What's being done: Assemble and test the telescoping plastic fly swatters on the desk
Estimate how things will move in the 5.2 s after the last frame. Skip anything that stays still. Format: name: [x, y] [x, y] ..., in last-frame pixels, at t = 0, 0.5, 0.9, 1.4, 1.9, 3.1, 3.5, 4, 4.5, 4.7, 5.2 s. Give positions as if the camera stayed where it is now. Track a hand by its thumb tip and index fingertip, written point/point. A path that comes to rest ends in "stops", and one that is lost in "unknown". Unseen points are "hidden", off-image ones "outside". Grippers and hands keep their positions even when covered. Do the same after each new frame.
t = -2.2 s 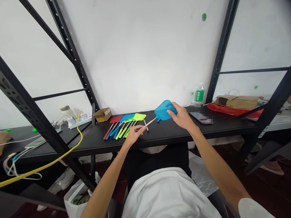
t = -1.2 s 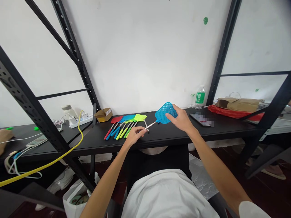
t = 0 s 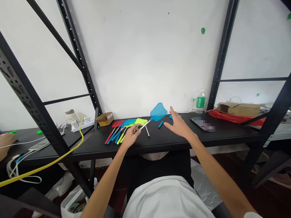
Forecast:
blue fly swatter with bare metal shaft: [151, 119] [127, 125] [131, 124] stops
telescoping metal rod: [147, 131] [147, 131] [147, 131] [147, 131] [148, 130] [144, 131] [144, 131] [144, 132] [142, 133] stops
blue plastic handle grip: [161, 125] [161, 125] [161, 125] [161, 125] [161, 125] [162, 141] [155, 143] [156, 141] [157, 142] [156, 141] [153, 135]
left hand: [140, 131]/[141, 126] [122, 136]/[125, 130] [132, 132]/[133, 129] [152, 139]/[152, 137] [152, 140]/[153, 137] [150, 139]/[151, 139] [150, 139]/[153, 138] [149, 139]/[153, 139] [149, 138]/[152, 139] [149, 139]/[152, 138] [147, 139]/[152, 134]
right hand: [165, 123]/[171, 106] [164, 126]/[167, 112] [164, 127]/[167, 114] [160, 134]/[160, 128] [157, 135]/[157, 125] [160, 139]/[159, 139] [161, 144]/[155, 139] [161, 143]/[159, 142] [159, 143]/[158, 143] [158, 143]/[157, 142] [154, 136]/[154, 136]

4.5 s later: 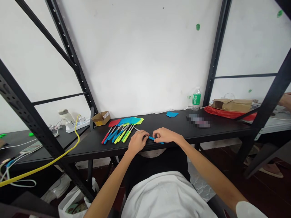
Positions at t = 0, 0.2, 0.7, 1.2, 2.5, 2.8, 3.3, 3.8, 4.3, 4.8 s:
telescoping metal rod: [139, 131] [138, 131] [139, 130] [142, 129] [164, 99] [160, 102] [163, 106] [171, 111] [175, 112] [174, 114]
blue plastic handle grip: [155, 139] [153, 139] [150, 133] [154, 131] [164, 119] [162, 121] [164, 125] [171, 129] [184, 129] hidden
right hand: [156, 141]/[155, 141] [155, 140]/[154, 139] [152, 134]/[151, 134] [154, 131]/[153, 133] [163, 116]/[162, 115] [162, 117]/[161, 116] [163, 114]/[161, 116] [171, 108]/[167, 114] [173, 113]/[173, 115] unknown

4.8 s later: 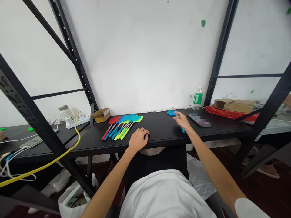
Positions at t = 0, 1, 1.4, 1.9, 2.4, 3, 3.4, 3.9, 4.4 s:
telescoping metal rod: [175, 113] [172, 116] [173, 119] [172, 119] [171, 118] [169, 118] [166, 116] [160, 117] [147, 125]
blue mesh swatter head: [171, 113] [171, 113] [171, 113] [171, 113] [171, 113] [171, 113] [172, 113] [160, 118] [145, 126]

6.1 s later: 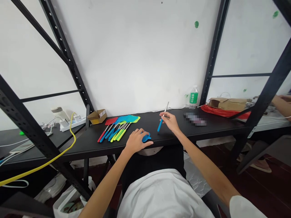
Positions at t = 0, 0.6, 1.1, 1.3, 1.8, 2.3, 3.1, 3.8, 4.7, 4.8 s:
telescoping metal rod: [165, 110] [159, 112] [168, 110] [160, 116] [154, 123] [151, 122] [152, 123] [151, 124] [163, 117] [161, 116]
blue plastic handle grip: [160, 125] [159, 127] [164, 112] [175, 104] [168, 107] [168, 110] [165, 111] [164, 114] [179, 103] [179, 103]
blue mesh swatter head: [145, 138] [146, 139] [146, 138] [146, 139] [141, 133] [138, 131] [139, 132] [140, 131] [149, 129] [145, 128]
left hand: [152, 142]/[149, 135] [152, 142]/[149, 136] [152, 142]/[149, 136] [152, 142]/[149, 136] [147, 131]/[148, 130] [144, 129]/[146, 127] [145, 130]/[147, 128] [145, 130]/[146, 128] [146, 132]/[145, 134] [142, 128]/[141, 131]
right hand: [162, 117]/[160, 115] [159, 119]/[155, 120] [164, 112]/[163, 109] [165, 109]/[162, 113] [160, 113]/[159, 115] [159, 113]/[158, 116] [157, 116]/[155, 119] [161, 115]/[159, 115] [179, 100]/[177, 102] [180, 99]/[177, 103]

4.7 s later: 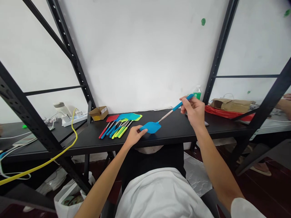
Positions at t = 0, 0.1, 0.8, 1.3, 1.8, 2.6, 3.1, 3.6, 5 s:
telescoping metal rod: [166, 116] [164, 114] [156, 122] [155, 123] [156, 123] [169, 111] [164, 115] hidden [162, 102]
blue plastic handle grip: [183, 102] [183, 102] [174, 119] [172, 121] [172, 121] [180, 112] [173, 115] [162, 120] [182, 101]
blue mesh swatter head: [151, 127] [146, 126] [135, 127] [136, 128] [136, 127] [156, 109] [155, 114] [154, 115] [139, 103]
bunch of red, blue and green fly swatters: [119, 125] [119, 125] [119, 125] [119, 125] [119, 125] [126, 122] [132, 122] [142, 123] [123, 122]
left hand: [147, 130]/[146, 132] [143, 126]/[142, 129] [137, 124]/[136, 121] [138, 125]/[137, 121] [137, 122]/[137, 121] [125, 128]/[120, 124] [142, 131]/[135, 124] [156, 140]/[153, 129] [143, 126]/[144, 123]
right hand: [183, 99]/[180, 101] [184, 98]/[181, 101] [173, 120]/[171, 120] [171, 120]/[173, 124] [169, 123]/[168, 124] [183, 112]/[179, 109] [176, 116]/[172, 113] [161, 124]/[159, 121] [190, 97]/[182, 101]

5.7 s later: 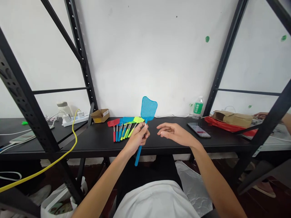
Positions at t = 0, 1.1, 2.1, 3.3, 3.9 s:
telescoping metal rod: [143, 131] [153, 132] [153, 137] [155, 138] [168, 130]
blue plastic handle grip: [138, 156] hidden [140, 163] [145, 163] [146, 171]
blue mesh swatter head: [149, 109] [167, 115] [165, 115] [167, 112] [180, 108]
left hand: [149, 125]/[148, 129] [157, 131]/[156, 140] [159, 132]/[156, 136] [160, 130]/[159, 140] [165, 139]/[160, 150]
right hand: [161, 133]/[157, 130] [161, 123]/[162, 132] [157, 128]/[156, 131] [160, 125]/[159, 128] [174, 114]/[172, 119]

